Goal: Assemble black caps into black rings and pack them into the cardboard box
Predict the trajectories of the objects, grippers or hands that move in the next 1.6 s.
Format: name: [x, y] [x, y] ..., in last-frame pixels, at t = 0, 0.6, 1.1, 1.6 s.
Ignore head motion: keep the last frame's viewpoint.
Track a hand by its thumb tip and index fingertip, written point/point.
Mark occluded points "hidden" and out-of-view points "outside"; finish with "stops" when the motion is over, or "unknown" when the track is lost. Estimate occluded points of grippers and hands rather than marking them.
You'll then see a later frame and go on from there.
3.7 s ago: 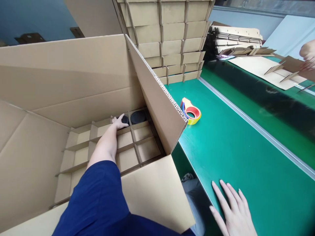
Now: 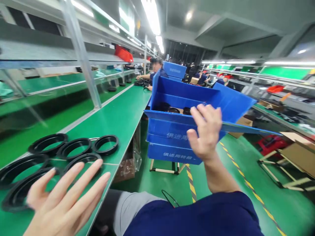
blue plastic box flap: [212, 123] [187, 142] [180, 144] [181, 145]
left hand: [105, 184]/[116, 172] [165, 148]/[174, 132] [161, 150]/[170, 140] [161, 150]/[169, 144]
right hand: [186, 131]/[188, 111] [189, 159]/[188, 152] [186, 112]/[185, 113] [169, 120]/[169, 112]

